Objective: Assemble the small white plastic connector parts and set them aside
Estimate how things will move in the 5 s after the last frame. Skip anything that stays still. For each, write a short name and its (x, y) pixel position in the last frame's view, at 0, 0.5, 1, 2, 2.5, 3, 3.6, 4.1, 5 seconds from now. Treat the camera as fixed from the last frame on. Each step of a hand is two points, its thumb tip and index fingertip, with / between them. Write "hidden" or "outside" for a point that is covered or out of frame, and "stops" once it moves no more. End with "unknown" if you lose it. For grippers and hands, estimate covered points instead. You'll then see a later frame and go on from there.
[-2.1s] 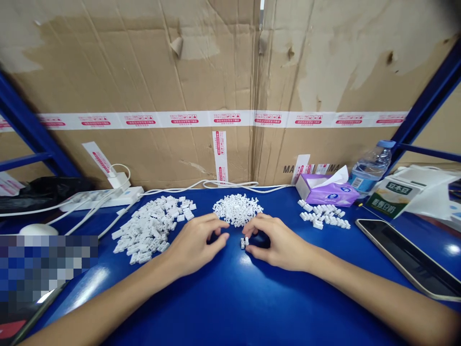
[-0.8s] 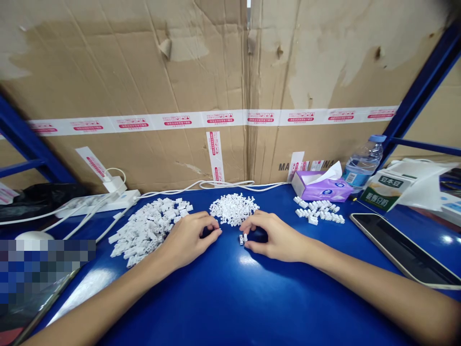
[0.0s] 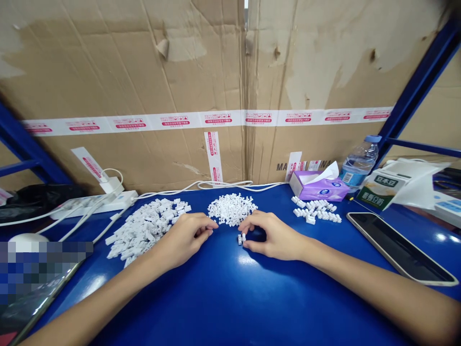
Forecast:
white plastic connector housing: (241, 238) (241, 238) (238, 241) (236, 244) stops
tiny white plastic insert: (217, 227) (221, 237) (232, 243) (234, 241) (234, 240) (234, 240) hidden hidden hidden
left hand: (211, 229)/(220, 233) (215, 232)/(225, 241) (232, 242)/(239, 245) (234, 239)/(237, 244) (233, 237)/(237, 244) (234, 236)/(238, 243) (232, 235)/(232, 246) (231, 235)/(231, 246) (234, 239)/(237, 248)

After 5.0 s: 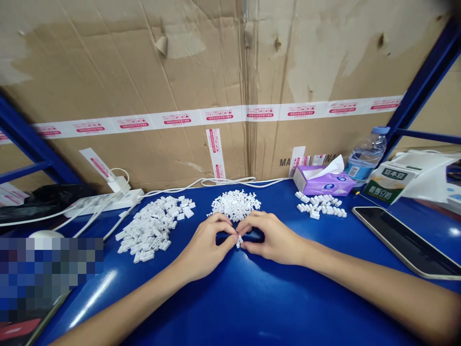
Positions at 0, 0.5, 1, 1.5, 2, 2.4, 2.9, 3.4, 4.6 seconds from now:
left hand: (238, 234)/(240, 242) (238, 240)/(242, 239) (237, 233)/(238, 241) (235, 236)/(237, 244) (235, 234)/(240, 234) (235, 239)/(241, 238) (236, 238)/(240, 241) (230, 244)/(237, 231) (232, 256)/(237, 232)
right hand: (244, 245)/(237, 237) (244, 245)/(238, 237) (245, 246)/(238, 236) (246, 245)/(238, 236) (245, 245)/(238, 236) (246, 244)/(238, 235) (245, 244)/(235, 229) (245, 240)/(242, 230) (248, 256)/(242, 227)

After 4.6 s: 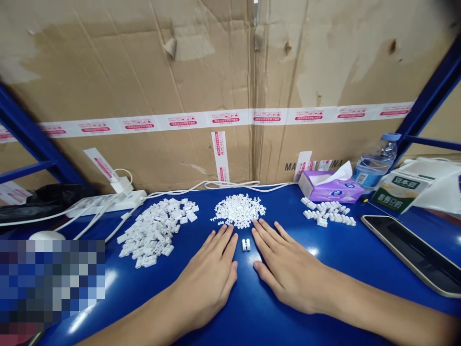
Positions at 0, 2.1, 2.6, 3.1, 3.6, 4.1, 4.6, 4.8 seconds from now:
white plastic connector housing: hidden hidden (170, 255) (240, 240) (251, 238) stops
right hand: (254, 265)/(248, 233) (236, 252)/(236, 249) (172, 258)/(182, 255) (245, 245)/(244, 240) (255, 244)/(252, 238) (253, 245)/(252, 237) (273, 213)/(267, 213) (269, 215)/(263, 214)

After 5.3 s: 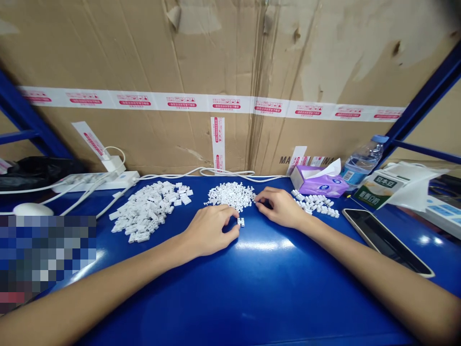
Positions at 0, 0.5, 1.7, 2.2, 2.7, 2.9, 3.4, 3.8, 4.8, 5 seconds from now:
tiny white plastic insert: (254, 202) (259, 205) (246, 228) (246, 227) (246, 228) (246, 228) (246, 230) hidden hidden hidden
left hand: (236, 225)/(239, 221) (236, 226)/(239, 223) (240, 233)/(241, 231) (240, 233)/(241, 232) (240, 233)/(240, 231) (241, 233)/(240, 231) (239, 233)/(239, 232) (240, 233)/(240, 232) (240, 230)/(239, 228) (236, 227)/(237, 224)
right hand: (260, 205)/(256, 205) (266, 209)/(258, 209) (250, 230)/(247, 233) (249, 231)/(246, 235) (250, 233)/(246, 236) (250, 234)/(245, 231) (250, 238)/(246, 233) (249, 235)/(246, 234) (250, 228)/(247, 225) (250, 227)/(246, 222)

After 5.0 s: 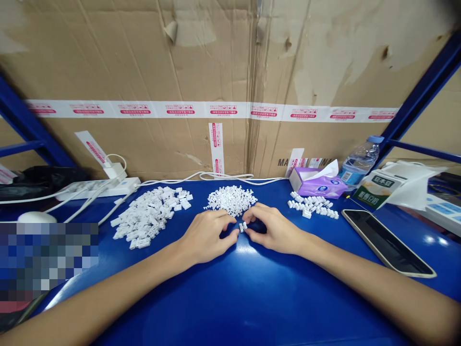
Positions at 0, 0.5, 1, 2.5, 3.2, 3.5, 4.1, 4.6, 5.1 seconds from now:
white plastic connector housing: (243, 227) (242, 226) (242, 227) (238, 232) (238, 231) (238, 233) (236, 233) (241, 222) (242, 224)
tiny white plastic insert: hidden hidden (205, 209) (234, 230) (235, 229) (235, 231) hidden hidden hidden
left hand: (234, 230)/(235, 227) (202, 208)/(207, 206) (202, 209)/(203, 214) (235, 233)/(245, 230) (235, 232)/(241, 229) (236, 231)/(233, 243) (234, 231)/(232, 242) (226, 229)/(231, 227) (226, 237)/(232, 223)
right hand: (248, 230)/(244, 225) (245, 231)/(240, 222) (246, 231)/(242, 226) (240, 239)/(236, 233) (240, 238)/(236, 232) (240, 238)/(236, 234) (238, 238)/(234, 232) (244, 226)/(240, 221) (245, 237)/(241, 218)

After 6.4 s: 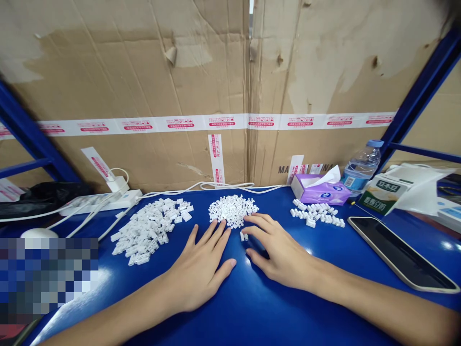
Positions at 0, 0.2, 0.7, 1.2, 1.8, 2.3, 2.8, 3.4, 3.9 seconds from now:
white plastic connector housing: (244, 236) (246, 233) (267, 217) (280, 210) (294, 206) hidden hidden hidden hidden
white plastic connector housing: hidden hidden hidden hidden hidden hidden (187, 218) (226, 242) (232, 246)
left hand: (237, 260)/(232, 231) (237, 260)/(232, 230) (236, 260)/(233, 230) (236, 260)/(234, 230) (236, 259)/(234, 230) (198, 218)/(201, 212) (186, 220)/(194, 218) (223, 245)/(229, 238) (231, 250)/(231, 247)
right hand: (249, 250)/(241, 234) (251, 246)/(248, 246) (274, 217)/(263, 218) (281, 211)/(275, 213) (301, 207)/(291, 206) (276, 216)/(272, 217) (270, 222)/(267, 224) (261, 227)/(260, 229) (252, 232)/(247, 229)

